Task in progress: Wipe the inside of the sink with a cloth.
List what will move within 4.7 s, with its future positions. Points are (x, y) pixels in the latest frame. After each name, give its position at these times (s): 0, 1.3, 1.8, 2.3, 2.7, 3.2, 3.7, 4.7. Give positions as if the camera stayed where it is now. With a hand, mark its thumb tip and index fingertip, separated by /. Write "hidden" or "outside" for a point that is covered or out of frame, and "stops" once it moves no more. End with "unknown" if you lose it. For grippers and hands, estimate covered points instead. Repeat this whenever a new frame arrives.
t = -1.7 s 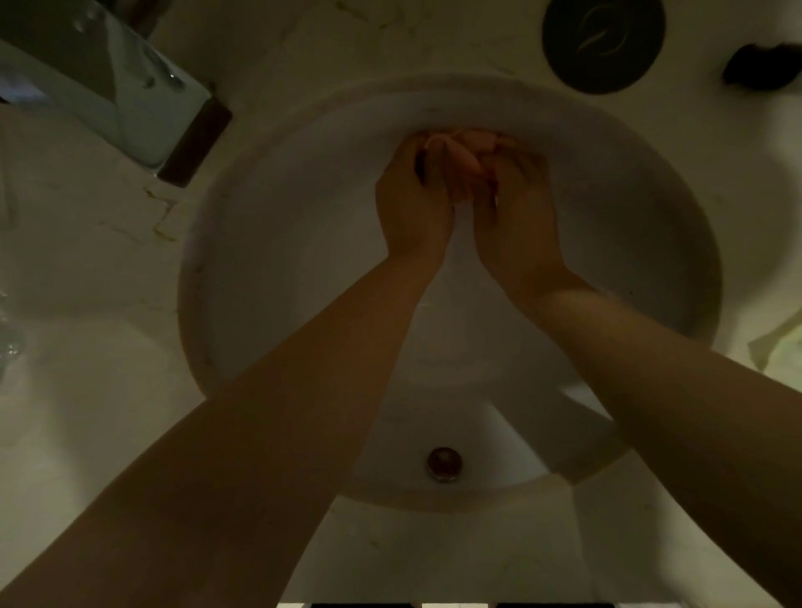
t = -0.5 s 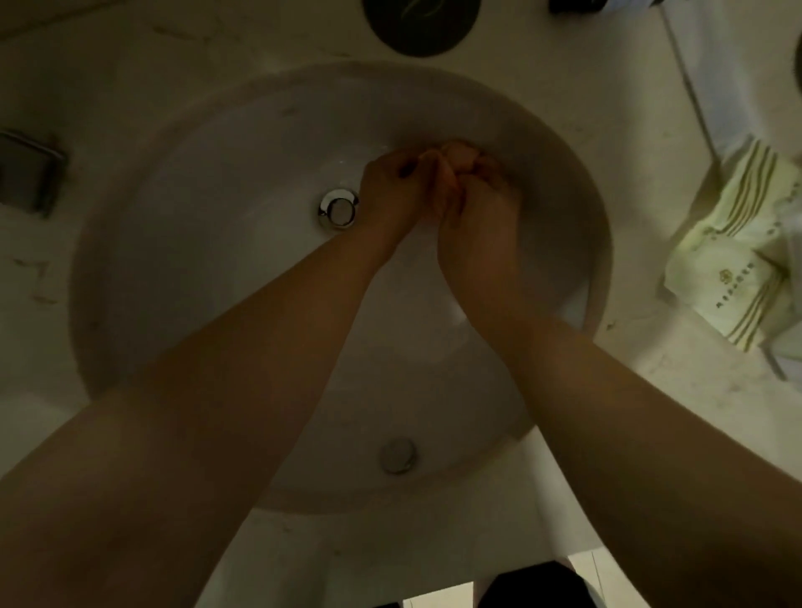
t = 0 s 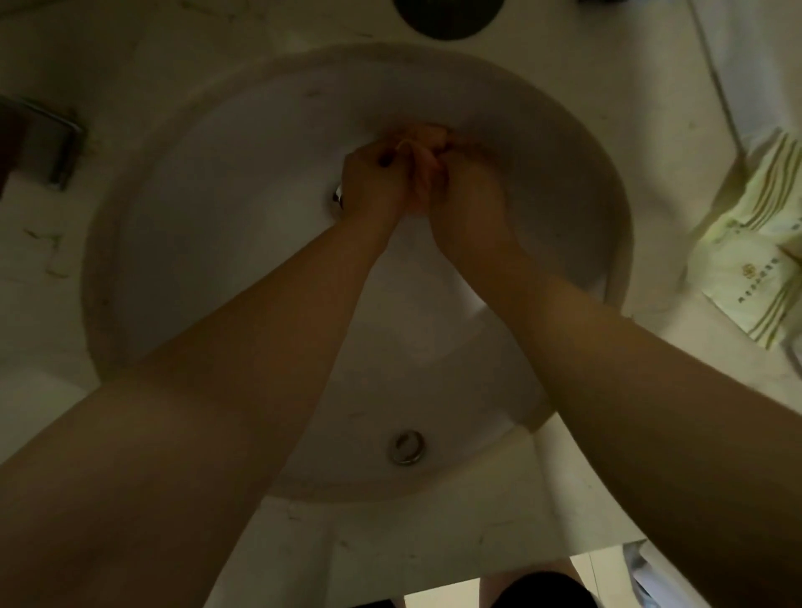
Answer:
pink-orange cloth: (421, 160) (316, 405) (343, 451) (341, 368) (343, 299) (384, 337) (379, 338) (362, 279)
left hand: (407, 153)/(421, 152) (304, 383)/(308, 379) (331, 412)/(335, 414) (282, 332)/(289, 336) (285, 289)/(291, 303) (339, 315)/(333, 297) (347, 293)/(328, 298) (360, 315)/(358, 286)
right hand: (428, 159)/(422, 170) (297, 412)/(328, 412) (330, 464)/(338, 467) (350, 352)/(362, 339) (370, 283)/(377, 273) (403, 282)/(411, 271) (380, 296)/(392, 283) (395, 316)/(364, 291)

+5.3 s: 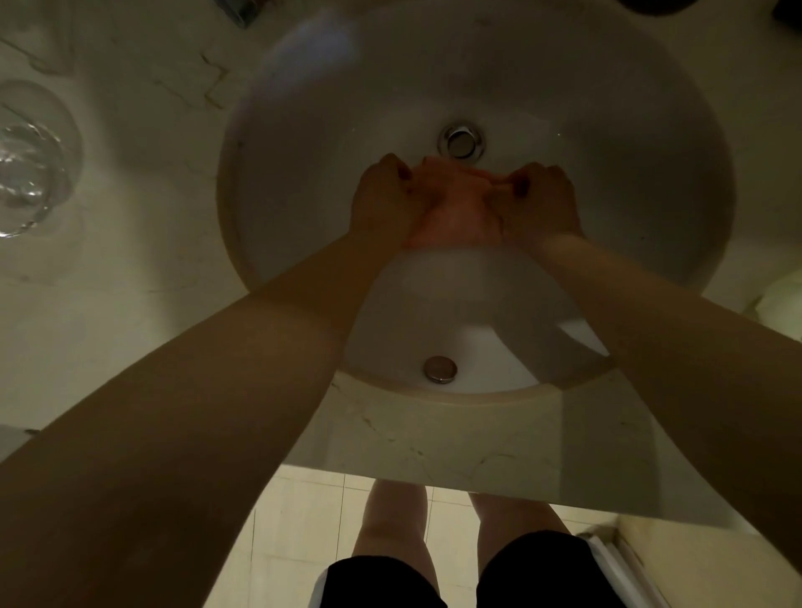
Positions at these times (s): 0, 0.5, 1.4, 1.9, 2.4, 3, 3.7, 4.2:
pink-orange cloth: (456, 207) (465, 247) (396, 337) (471, 365) (426, 366) (538, 366) (549, 369) (529, 369)
left hand: (434, 184)/(410, 177) (465, 215)/(438, 229) (375, 330)/(380, 297) (458, 390)/(455, 349) (414, 390)/(413, 349) (524, 399)/(523, 366) (538, 386)/(543, 367) (565, 376)/(554, 360)
right hand: (485, 190)/(501, 184) (471, 240)/(492, 241) (403, 351)/(405, 334) (490, 381)/(482, 362) (447, 378)/(458, 373) (560, 371)/(574, 365) (574, 378)/(569, 373) (564, 374)/(565, 318)

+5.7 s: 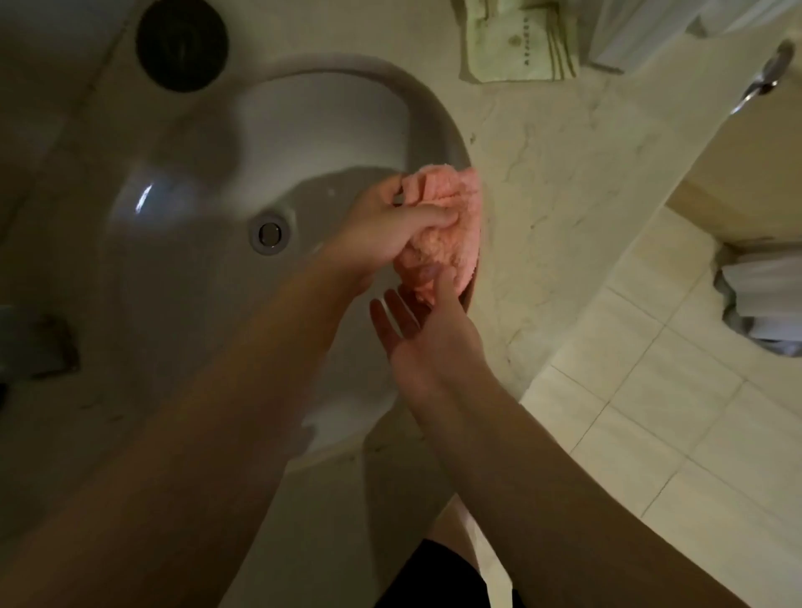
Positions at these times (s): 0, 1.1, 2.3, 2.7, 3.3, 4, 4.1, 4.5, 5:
pink-orange cloth: (442, 233) (441, 213) (356, 92) (355, 85) (246, 112) (161, 178) (156, 177) (194, 153) (136, 263)
left hand: (455, 215)/(444, 190) (451, 190)/(442, 185) (330, 85)/(330, 109) (336, 78)/(336, 101) (245, 98)/(252, 116) (145, 187)/(156, 196) (148, 186)/(158, 197) (154, 166)/(172, 182) (127, 289)/(135, 296)
right hand: (438, 264)/(413, 269) (446, 230)/(437, 230) (362, 88)/(343, 97) (373, 73)/(356, 83) (266, 84)/(254, 98) (156, 136)/(163, 165) (159, 137)/(163, 158) (181, 117)/(187, 137) (120, 239)/(139, 264)

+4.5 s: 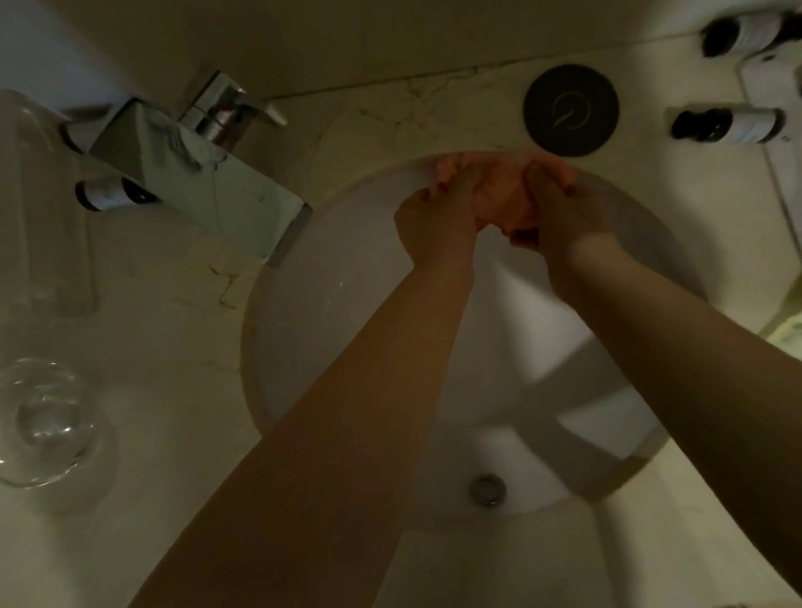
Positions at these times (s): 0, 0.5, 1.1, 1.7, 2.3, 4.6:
pink-orange cloth: (504, 191) (372, 213) (443, 186) (389, 207) (315, 264) (321, 440)
left hand: (469, 170)/(465, 191) (344, 221)/(343, 232) (405, 180)/(415, 216) (354, 202)/(364, 221) (286, 279)/(295, 290) (339, 447)/(363, 415)
right hand: (526, 161)/(509, 174) (382, 186)/(374, 217) (470, 158)/(451, 175) (411, 169)/(400, 191) (313, 221)/(329, 249) (285, 442)/(295, 427)

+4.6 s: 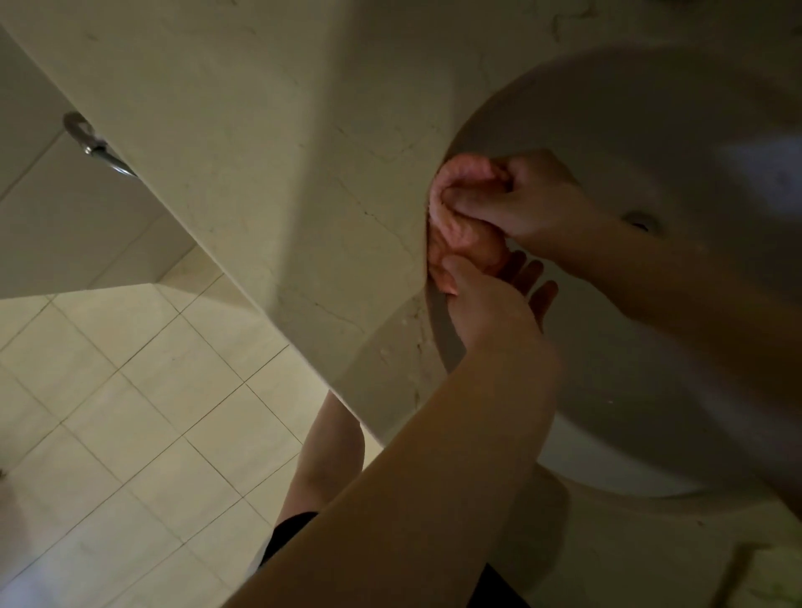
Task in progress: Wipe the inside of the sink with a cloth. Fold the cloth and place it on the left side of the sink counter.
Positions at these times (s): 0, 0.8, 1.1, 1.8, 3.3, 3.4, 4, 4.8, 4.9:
pink-orange cloth: (464, 226) (459, 249) (458, 249) (462, 292) (687, 564) (709, 607) outside hidden hidden
left hand: (477, 246)/(508, 251) (490, 222)/(499, 221) (474, 239)/(490, 230) (465, 292)/(475, 282) outside outside unknown
right hand: (445, 192)/(455, 193) (459, 241)/(457, 221) (456, 257)/(473, 230) (467, 311)/(468, 322) (727, 542)/(753, 490) (727, 565)/(737, 537) outside unknown

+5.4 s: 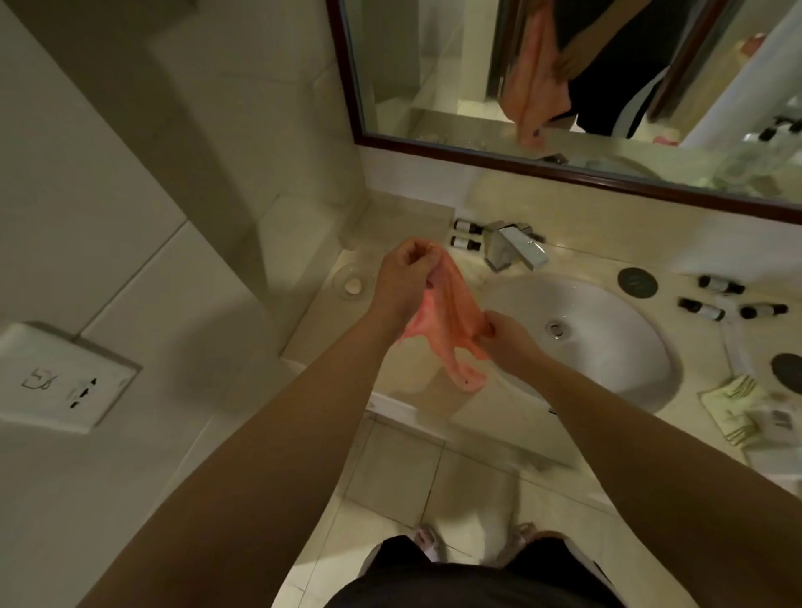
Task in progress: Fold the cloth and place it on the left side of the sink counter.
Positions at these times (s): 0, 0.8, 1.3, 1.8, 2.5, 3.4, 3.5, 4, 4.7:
pink-orange cloth: (449, 316) (444, 311) (422, 344) (428, 365) (430, 365) (425, 365) (426, 366) (425, 357) (340, 335)
left hand: (433, 255)/(438, 259) (364, 258)/(367, 261) (354, 340)/(359, 341) (367, 364)/(372, 364) (377, 348)/(374, 340) (429, 387)/(434, 402) (430, 391)/(434, 406) (419, 381)/(425, 385) (299, 353)/(287, 352)
right hand: (473, 334)/(479, 342) (503, 272)/(511, 282) (478, 338)/(493, 344) (481, 356)/(490, 365) (460, 334)/(464, 333) (430, 344)/(436, 340) (430, 345)/(434, 339) (428, 334)/(435, 333) (365, 303)/(362, 291)

